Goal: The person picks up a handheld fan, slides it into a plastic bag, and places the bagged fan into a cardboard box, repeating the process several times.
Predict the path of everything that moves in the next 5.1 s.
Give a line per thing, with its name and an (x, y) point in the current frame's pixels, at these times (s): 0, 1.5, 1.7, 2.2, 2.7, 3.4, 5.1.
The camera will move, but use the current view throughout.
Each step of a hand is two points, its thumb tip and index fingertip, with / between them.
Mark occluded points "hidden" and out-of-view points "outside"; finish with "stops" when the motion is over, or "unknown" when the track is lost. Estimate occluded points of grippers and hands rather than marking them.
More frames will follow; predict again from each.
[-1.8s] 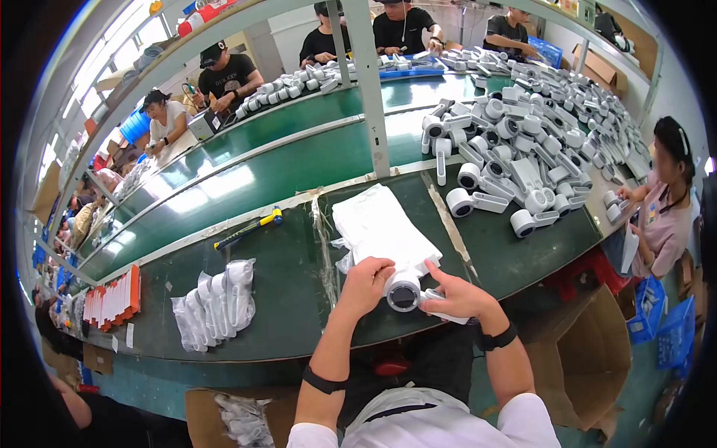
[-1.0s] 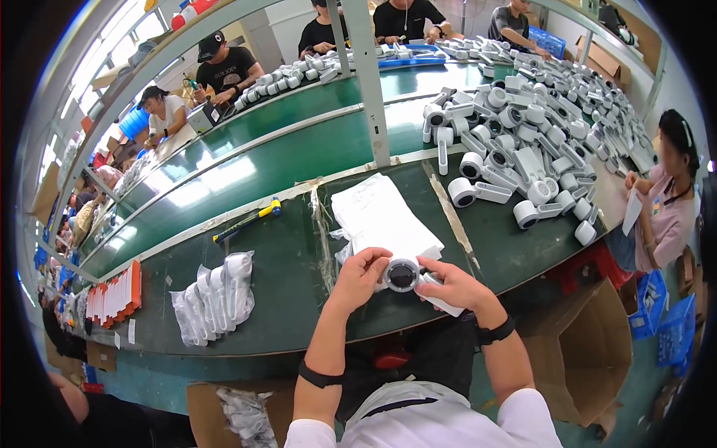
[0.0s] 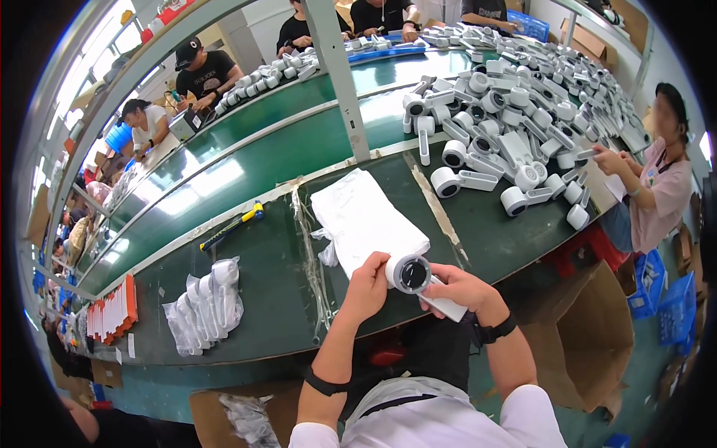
white handheld fan: (421, 282) (397, 268) (361, 276) (309, 280) (157, 351) (182, 324) hidden
white handheld fan: (523, 198) (523, 198) (523, 198) hidden hidden hidden (509, 209)
clear plastic bag: (397, 258) (399, 266) (365, 273) (317, 284) (160, 350) (180, 322) hidden
left hand: (390, 264)/(389, 260) (392, 276)/(405, 265) (360, 277)/(375, 266) (301, 295)/(309, 279) (164, 351)/(174, 364) (186, 325)/(190, 331) (276, 309)/(272, 305)
right hand: (423, 292)/(409, 263) (402, 271)/(397, 261) (393, 263)/(392, 260) (387, 301)/(386, 295) (375, 308)/(376, 306) (370, 311)/(373, 311) (528, 212)/(526, 200)

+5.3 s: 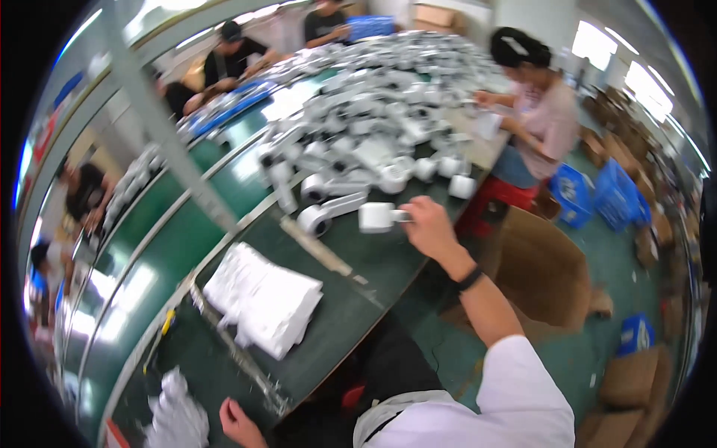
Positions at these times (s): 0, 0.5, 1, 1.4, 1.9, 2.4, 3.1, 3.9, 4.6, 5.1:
white handheld fan: (384, 217) (364, 282) (355, 295) (317, 334) (301, 334) (288, 317) (294, 306) (234, 388) outside outside
clear plastic bag: hidden (265, 293) (264, 292) (264, 296) (260, 307) (272, 318) (302, 302) (231, 374) outside outside
left hand: (231, 398)/(230, 394) (301, 333)/(294, 326) (295, 316)/(291, 316) (282, 309)/(279, 308) (276, 311)/(276, 309) (271, 313)/(271, 311) (333, 347)/(322, 338) (259, 385)/(247, 370) outside outside
right hand: (411, 222)/(409, 209) (380, 297)/(376, 288) (368, 310)/(368, 299) (343, 335)/(339, 323) (335, 327)/(320, 305) (320, 311)/(300, 282) (318, 304)/(318, 278) (315, 345)/(307, 342) (313, 352)/(313, 354) unknown

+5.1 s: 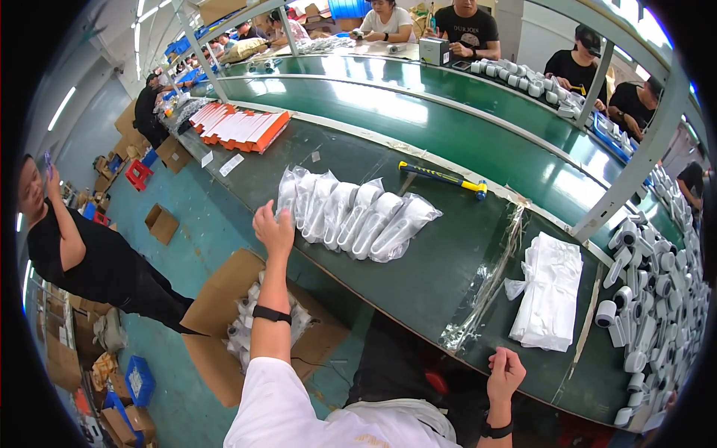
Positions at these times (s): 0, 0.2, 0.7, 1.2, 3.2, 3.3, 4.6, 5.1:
bunch of bagged white fans: (314, 205) (314, 205) (319, 205) (320, 203) (220, 334) (223, 334) hidden hidden
left hand: (292, 212)/(276, 203) (318, 216)/(305, 196) (322, 217)/(311, 205) (336, 220)/(311, 202) (234, 337)/(227, 345) (235, 338)/(228, 346) (393, 247)/(381, 230) (389, 247)/(376, 238)

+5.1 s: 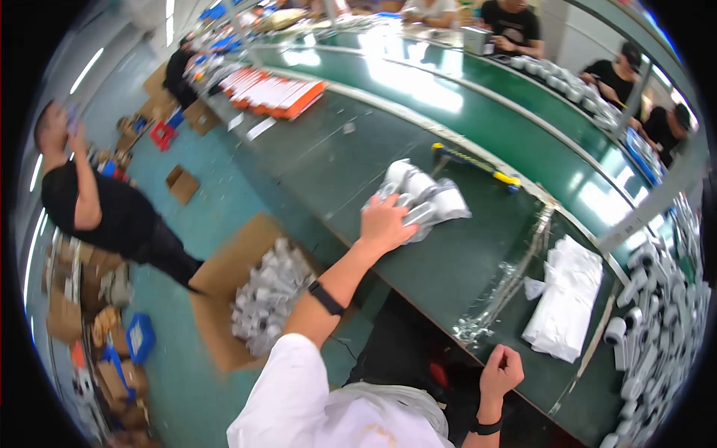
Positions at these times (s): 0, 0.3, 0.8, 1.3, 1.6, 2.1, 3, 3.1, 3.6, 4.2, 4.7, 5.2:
white handheld fan: (617, 337) (617, 337) (617, 337) (617, 337) (617, 337) (612, 337) (574, 376) (566, 372) (547, 360) (548, 355) (569, 345) (555, 350)
clear plastic bag: hidden hidden hidden hidden hidden (581, 307) (580, 309) (581, 308) (586, 317) (588, 317) (579, 326) (568, 342)
bunch of bagged white fans: (416, 202) (306, 202) (239, 289) hidden hidden hidden hidden hidden hidden hidden hidden hidden
left hand: (414, 228)/(402, 217) (317, 232)/(298, 227) (248, 296)/(242, 306) (244, 278)/(238, 284) (256, 226)/(252, 220) (541, 342)/(556, 336) (556, 328)/(556, 325) (558, 328)/(557, 325) (560, 326)/(561, 323) (559, 330)/(560, 328) (553, 359)/(558, 359) (557, 363)/(562, 360)
right hand: (501, 346)/(500, 350) (508, 347)/(508, 351) (519, 356)/(519, 359) (505, 352)/(502, 357) (502, 356)/(502, 359) (606, 355)/(623, 344) (552, 373)/(558, 372) (547, 372)/(553, 369) (548, 370)/(573, 346) (549, 362)/(569, 339) (561, 356)/(575, 347) (546, 360)/(562, 343)

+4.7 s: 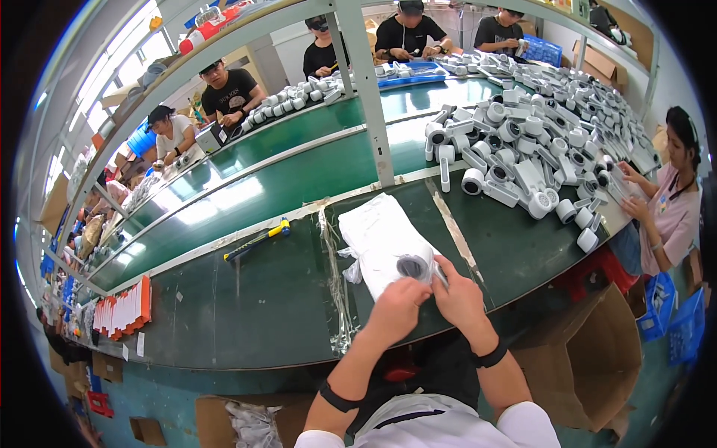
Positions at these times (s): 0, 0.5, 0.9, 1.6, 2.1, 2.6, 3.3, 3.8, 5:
white handheld fan: (421, 270) (411, 286) (421, 280) (413, 276) (351, 299) (234, 419) hidden hidden hidden
white handheld fan: hidden hidden hidden hidden hidden hidden (508, 224) (516, 226) (447, 286)
clear plastic bag: (400, 256) (402, 276) (415, 277) (415, 283) (351, 299) (231, 419) hidden hidden hidden
left hand: (420, 292)/(424, 287) (421, 293)/(420, 288) (426, 298)/(419, 289) (389, 290)/(382, 275) (357, 297)/(354, 285) (254, 428)/(252, 430) (267, 447)/outside (314, 339)/(312, 327) (403, 267)/(398, 262)
right hand: (432, 279)/(440, 259) (422, 295)/(427, 269) (429, 289)/(434, 274) (427, 278)/(422, 272) (411, 307)/(406, 303) (427, 299)/(426, 302) (421, 312)/(422, 314) (524, 226)/(523, 214) (438, 303)/(441, 294)

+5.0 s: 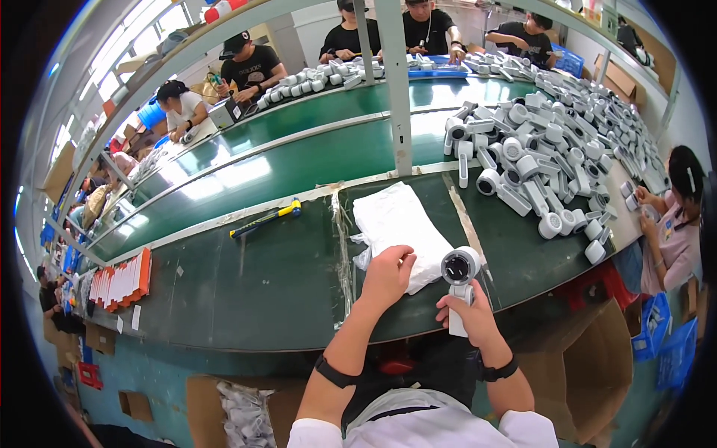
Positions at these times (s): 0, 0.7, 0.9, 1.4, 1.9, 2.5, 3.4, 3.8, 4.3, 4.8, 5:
white handheld fan: (459, 281) (451, 301) (440, 301) (427, 287) (432, 275) (427, 279) (434, 269) (429, 265) (428, 266) (428, 275) (424, 271)
clear plastic bag: (401, 235) (405, 238) (407, 237) (405, 238) (403, 245) (402, 247) (401, 242) (400, 240) (404, 239) (412, 249) (409, 248)
left hand: (415, 259)/(410, 252) (413, 265)/(412, 261) (412, 261)/(412, 256) (403, 261)/(408, 255) (400, 251)/(407, 243) (388, 247)/(392, 238) (398, 271)/(397, 264) (396, 272)/(399, 261) (416, 271)/(412, 271) (423, 278)/(420, 268) (426, 277)/(425, 268)
right hand: (447, 298)/(451, 289) (453, 317)/(454, 308) (444, 316)/(444, 298) (437, 299)/(445, 249) (442, 285)/(438, 251) (435, 291)/(431, 253) (442, 283)/(445, 243) (436, 281)/(444, 242) (435, 279)/(444, 243) (428, 284)/(441, 253) (428, 282)/(440, 249)

